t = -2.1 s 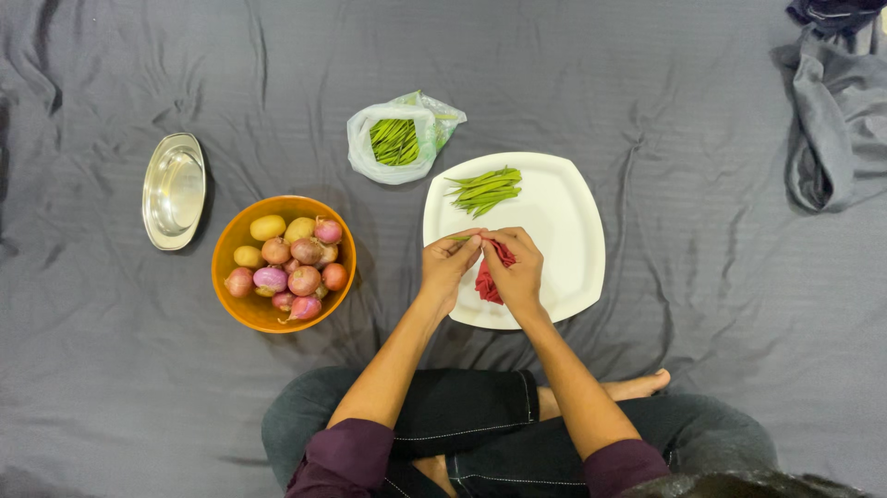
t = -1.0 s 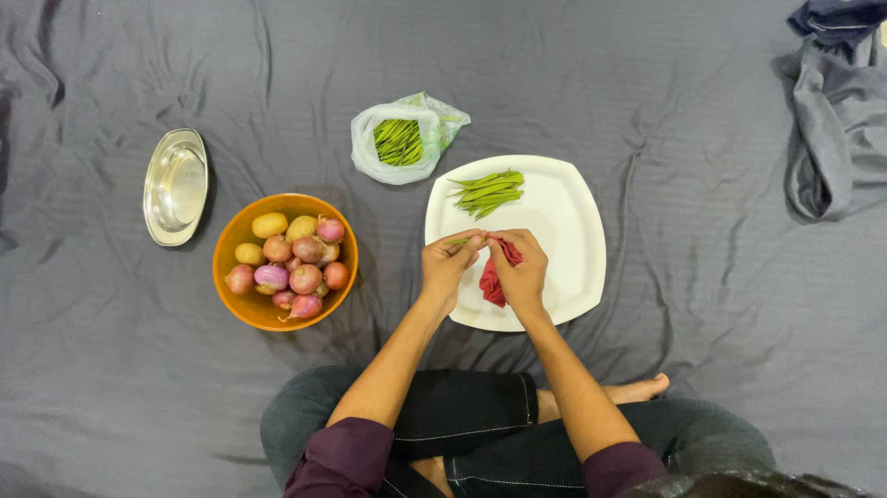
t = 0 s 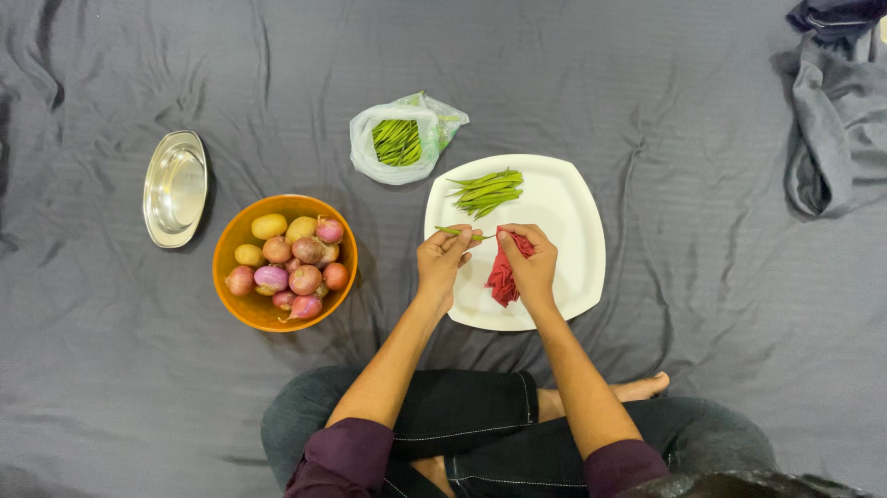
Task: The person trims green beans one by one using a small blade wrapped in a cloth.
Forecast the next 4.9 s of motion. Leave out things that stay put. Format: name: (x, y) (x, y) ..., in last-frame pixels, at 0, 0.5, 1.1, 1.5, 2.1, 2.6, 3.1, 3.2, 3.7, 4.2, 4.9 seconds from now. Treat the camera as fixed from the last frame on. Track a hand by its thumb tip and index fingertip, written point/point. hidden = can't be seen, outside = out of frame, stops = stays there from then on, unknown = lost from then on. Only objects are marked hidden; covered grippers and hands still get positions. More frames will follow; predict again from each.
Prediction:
green bean: (459, 232) (485, 232) (498, 225) (498, 227) (499, 224) (498, 222) (498, 223) (498, 223) (495, 224) (489, 230) (492, 232)
left hand: (467, 232)/(469, 229) (480, 243)/(486, 234) (475, 241)/(481, 238) (475, 242)/(485, 240) (475, 242)/(486, 240) (477, 242)/(491, 238) (476, 242)/(489, 241) (477, 244)/(489, 243) (482, 246)/(488, 244) (480, 240)/(481, 243) (477, 241)/(477, 247)
right hand: (502, 235)/(502, 230) (498, 238)/(495, 233) (524, 229)/(525, 223) (501, 239)/(498, 227) (486, 248)/(483, 238) (488, 247)/(486, 237) (495, 243)/(492, 233) (499, 241)/(496, 229) (492, 244)/(490, 234) stops

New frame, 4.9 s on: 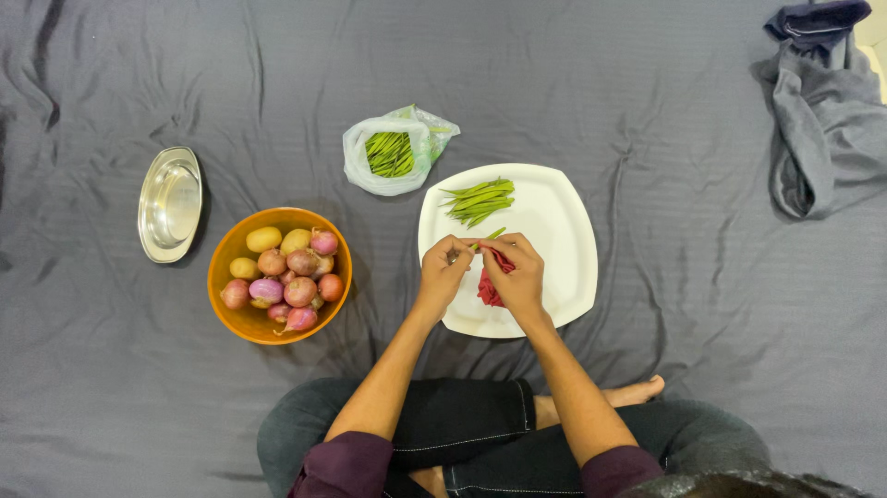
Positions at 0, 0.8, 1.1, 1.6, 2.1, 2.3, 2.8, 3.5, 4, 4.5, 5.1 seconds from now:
red cloth wrapping a small blade: (492, 281) (491, 280) (498, 276) (496, 279) (497, 279) (506, 275) (496, 280) (495, 280) (511, 272) (496, 278) (488, 285)
right hand: (485, 251)/(484, 240) (485, 250)/(484, 239) (493, 244)/(494, 233) (487, 247)/(487, 239) (486, 252)/(485, 241) (499, 242)/(497, 232) (485, 253)/(484, 241) (482, 256)/(482, 241) (502, 247)/(504, 239) (490, 248)/(489, 238) (480, 255)/(476, 244)

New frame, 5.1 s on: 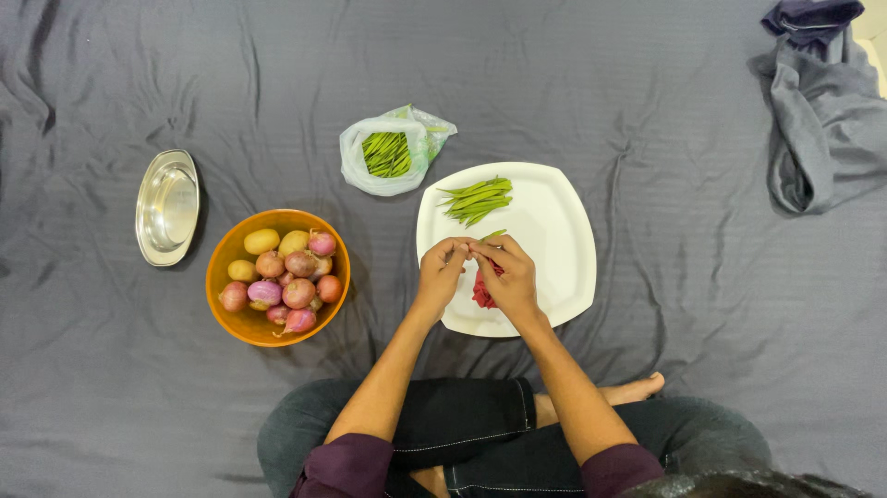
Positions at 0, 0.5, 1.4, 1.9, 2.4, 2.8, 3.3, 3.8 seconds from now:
green bean: (488, 238) (488, 236) (481, 244) (476, 246) (465, 248) stops
right hand: (478, 254)/(474, 243) (487, 248)/(485, 238) (491, 243)/(490, 233) (488, 247)/(487, 237) (483, 249)/(483, 238) (489, 245)/(489, 234) (493, 244)/(491, 234) (482, 251)/(480, 238)

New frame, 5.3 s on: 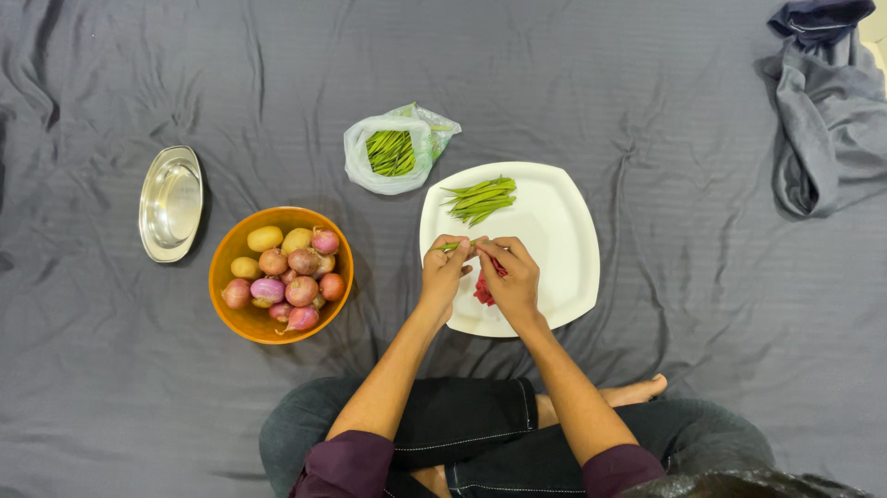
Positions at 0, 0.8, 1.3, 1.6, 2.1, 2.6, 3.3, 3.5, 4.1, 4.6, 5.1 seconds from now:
green bean: (457, 246) (464, 248) (477, 245) (481, 243) (490, 243) (491, 241) (492, 241) (486, 244) (485, 243) stops
red cloth wrapping a small blade: (486, 284) (495, 279) (506, 275) (498, 278) (489, 286) (487, 286) (484, 287) (494, 283) (487, 286) (493, 285) (498, 280)
left hand: (466, 241)/(467, 244) (473, 246)/(475, 245) (476, 248)/(480, 241) (469, 244)/(479, 238) (467, 245)/(485, 243) stops

